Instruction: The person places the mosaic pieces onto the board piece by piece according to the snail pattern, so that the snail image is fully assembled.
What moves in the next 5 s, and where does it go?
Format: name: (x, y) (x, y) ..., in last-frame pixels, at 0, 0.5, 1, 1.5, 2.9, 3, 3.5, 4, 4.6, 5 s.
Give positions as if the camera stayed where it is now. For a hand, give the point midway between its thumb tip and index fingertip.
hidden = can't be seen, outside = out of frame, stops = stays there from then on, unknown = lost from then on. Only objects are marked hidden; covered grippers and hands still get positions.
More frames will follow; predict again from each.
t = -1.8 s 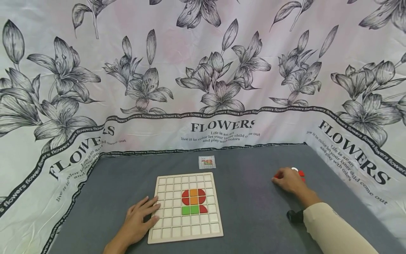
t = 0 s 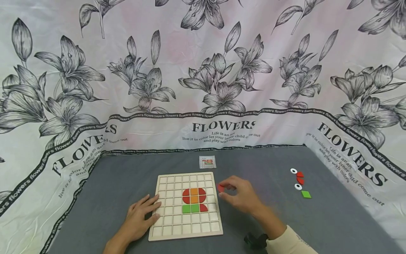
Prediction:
red quarter-circle tile: (221, 188) (193, 195) (178, 208) stops
green square tile: (306, 194) (306, 194) (306, 194) (306, 194) (306, 194) (306, 194) (306, 194) (306, 194) (303, 191) (287, 183)
right hand: (222, 190) (193, 201) (181, 209) (181, 208) (260, 177) (270, 175) (302, 177) (307, 192) (303, 192) (288, 185)

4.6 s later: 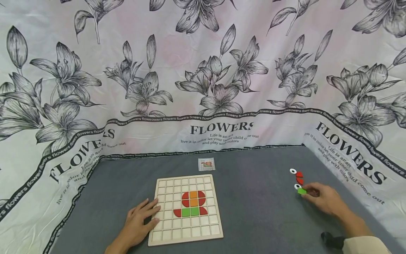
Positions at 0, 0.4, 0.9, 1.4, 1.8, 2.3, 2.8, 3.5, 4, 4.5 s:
green square tile: (302, 191) (286, 183) (259, 186) (218, 190) (192, 195) (177, 204) stops
right hand: (303, 192) (287, 185) (261, 187) (221, 191) (195, 195) (181, 203) (189, 194) (258, 170) (302, 170) (304, 179)

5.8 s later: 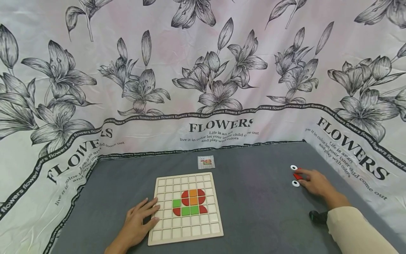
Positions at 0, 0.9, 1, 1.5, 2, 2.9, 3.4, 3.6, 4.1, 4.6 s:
red quarter-circle tile: (298, 176) (289, 168) (283, 167) (249, 170) (208, 177) (177, 192) (175, 194) stops
right hand: (298, 176) (285, 168) (280, 168) (247, 171) (206, 178) (176, 192) (177, 193) (178, 192) (203, 174) (247, 159)

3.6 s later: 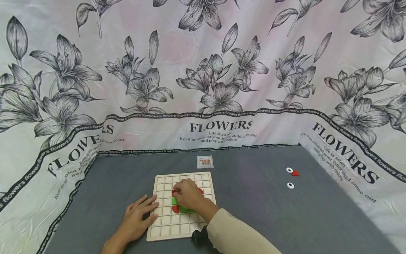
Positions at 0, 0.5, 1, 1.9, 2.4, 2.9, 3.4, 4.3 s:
red quarter-circle tile: (296, 173) (296, 173) (296, 173) (296, 173) (295, 173) (297, 175) (291, 165) (236, 170)
right hand: (178, 190) (204, 173) (247, 159) (297, 163) (297, 171) (298, 176) (291, 167) (238, 170)

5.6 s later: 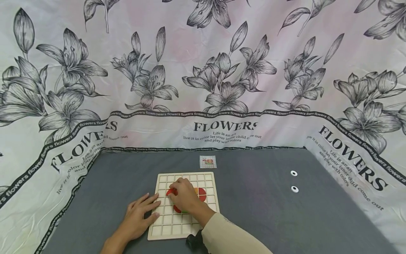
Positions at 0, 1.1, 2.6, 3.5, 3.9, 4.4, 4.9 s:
round white eye tile: (294, 189) (294, 189) (294, 189) (294, 187) (282, 176) (250, 172) (212, 171)
right hand: (173, 189) (181, 184) (295, 178) (294, 187) (281, 176) (250, 172) (213, 172)

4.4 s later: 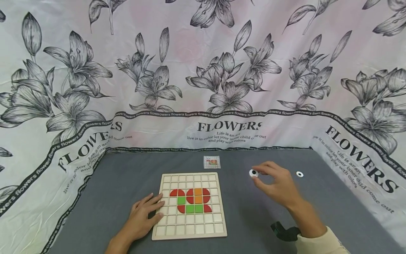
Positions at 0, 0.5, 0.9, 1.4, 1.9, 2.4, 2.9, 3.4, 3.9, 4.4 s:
round white eye tile: (254, 173) (215, 172) (191, 175) (183, 181) (181, 184) stops
right hand: (254, 173) (217, 173) (193, 175) (184, 180) (183, 183) (192, 175) (229, 162) (272, 152) (296, 162) (294, 169)

